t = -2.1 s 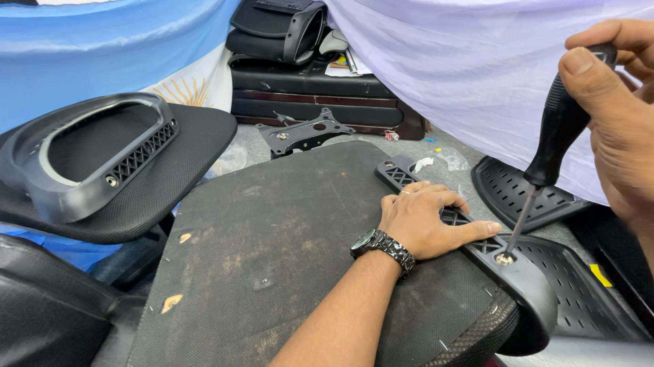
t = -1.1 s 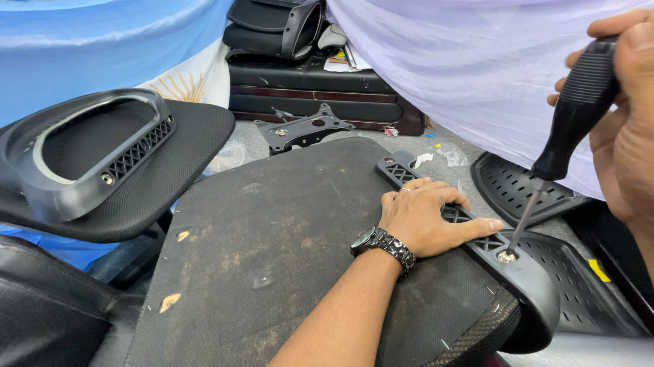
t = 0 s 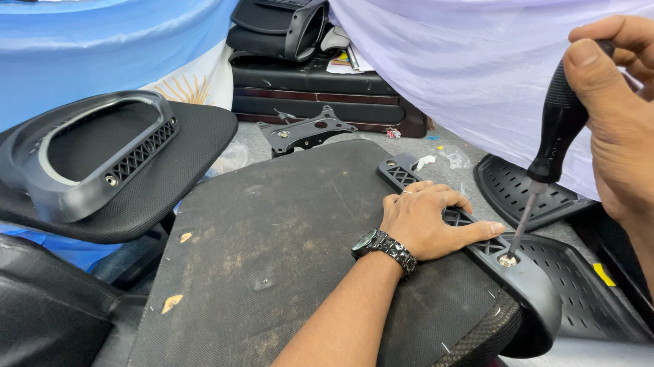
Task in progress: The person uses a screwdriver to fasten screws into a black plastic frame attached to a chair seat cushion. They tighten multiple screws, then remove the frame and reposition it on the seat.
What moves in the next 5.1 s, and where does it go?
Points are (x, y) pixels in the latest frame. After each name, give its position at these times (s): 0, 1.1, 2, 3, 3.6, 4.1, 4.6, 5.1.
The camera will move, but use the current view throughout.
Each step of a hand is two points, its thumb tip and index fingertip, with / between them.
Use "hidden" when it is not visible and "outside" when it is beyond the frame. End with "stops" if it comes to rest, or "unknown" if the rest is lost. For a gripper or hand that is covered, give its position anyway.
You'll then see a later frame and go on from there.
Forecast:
right hand: (588, 61)/(572, 52) (621, 56)/(578, 57) (623, 55)/(582, 57) (585, 56)/(585, 35) (610, 54)/(588, 38) (594, 51)/(576, 32) (594, 38)/(564, 36) (584, 43)/(562, 39)

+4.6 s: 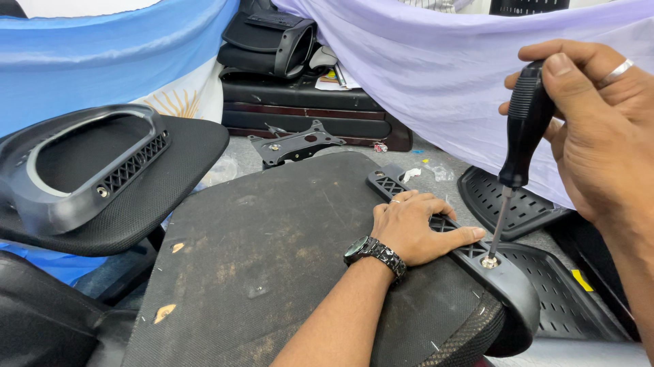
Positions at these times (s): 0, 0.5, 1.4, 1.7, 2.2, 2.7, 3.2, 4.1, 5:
black-handled screwdriver: (519, 154) (518, 153) (516, 154) (519, 155) (519, 156) (521, 157) (533, 160) (525, 172) (521, 172)
left hand: (481, 240)/(449, 226) (481, 240)/(450, 226) (479, 241)/(450, 228) (481, 241)/(450, 228) (480, 241)/(451, 228) (485, 243)/(454, 227) (492, 247)/(461, 233) (481, 248)/(450, 228) (479, 245)/(446, 230)
right hand: (551, 62)/(527, 59) (543, 66)/(526, 61) (523, 73)/(522, 59) (532, 76)/(527, 68) (519, 89)/(528, 64) (531, 86)/(525, 60) (545, 83)/(539, 53) (538, 93)/(538, 64) (524, 98)/(529, 76)

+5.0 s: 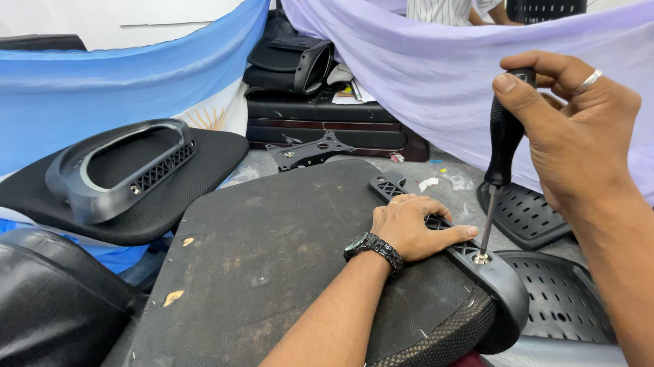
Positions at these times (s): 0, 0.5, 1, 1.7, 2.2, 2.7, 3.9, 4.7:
black-handled screwdriver: (502, 157) (498, 149) (482, 151) (475, 156) (464, 152) (460, 152) (478, 155) (481, 154)
left hand: (474, 237)/(446, 225) (466, 231)/(441, 226) (458, 229)/(434, 227) (453, 229)/(432, 228) stops
right hand: (499, 85)/(504, 65) (500, 89)/(505, 71) (483, 100)/(481, 85) (474, 108)/(479, 91) (458, 104)/(459, 85) (446, 108)/(455, 84) (476, 100)/(477, 90) (501, 89)/(491, 82)

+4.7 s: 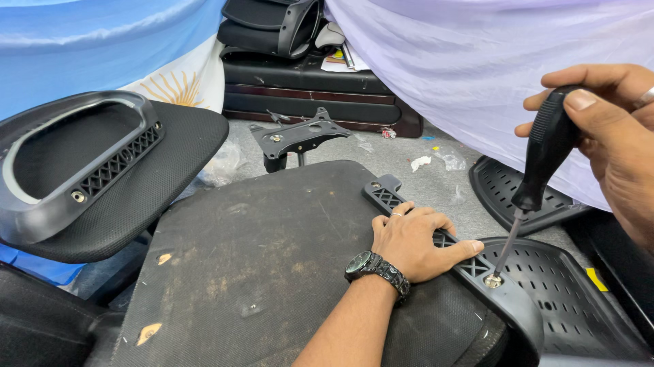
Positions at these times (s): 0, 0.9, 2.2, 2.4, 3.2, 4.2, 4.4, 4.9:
black-handled screwdriver: (535, 178) (549, 179) (544, 174) stops
right hand: (577, 98)/(559, 84) (594, 97)/(572, 90) (567, 100)/(569, 81) (590, 95)/(570, 81) (587, 98)/(565, 83) (576, 97)/(557, 87) (557, 94)/(551, 81) (555, 96)/(553, 86)

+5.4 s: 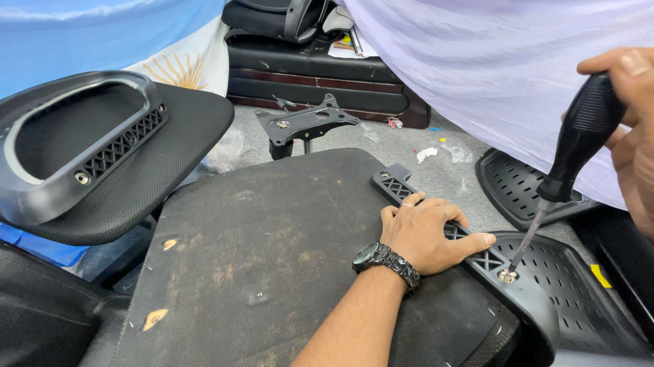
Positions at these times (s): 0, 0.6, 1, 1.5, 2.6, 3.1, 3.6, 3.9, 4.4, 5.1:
right hand: (616, 82)/(582, 76) (578, 90)/(581, 78) (598, 86)/(578, 76) (597, 84)/(579, 70) (582, 88)/(579, 77) (586, 85)/(580, 75) (599, 81)/(593, 74) (606, 82)/(584, 74) (614, 84)/(588, 80) (588, 92)/(593, 81)

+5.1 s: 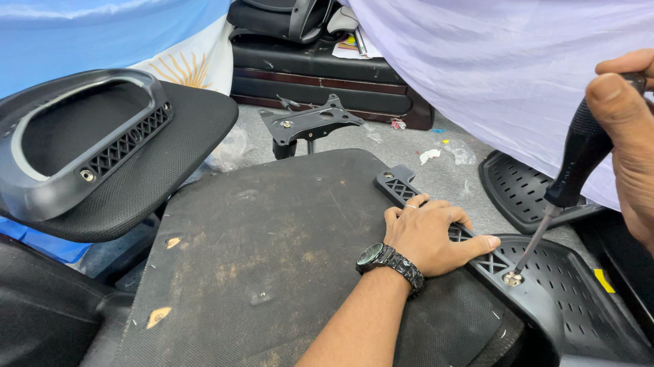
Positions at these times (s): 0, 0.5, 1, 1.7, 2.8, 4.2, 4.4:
black-handled screwdriver: (573, 172) (561, 167) (563, 167) (561, 170) (568, 168) stops
right hand: (595, 94)/(600, 82) (613, 79)/(578, 71) (578, 91)/(587, 73) (603, 97)/(582, 76) (612, 92)/(587, 76) (575, 97)/(583, 79) (606, 90)/(586, 71)

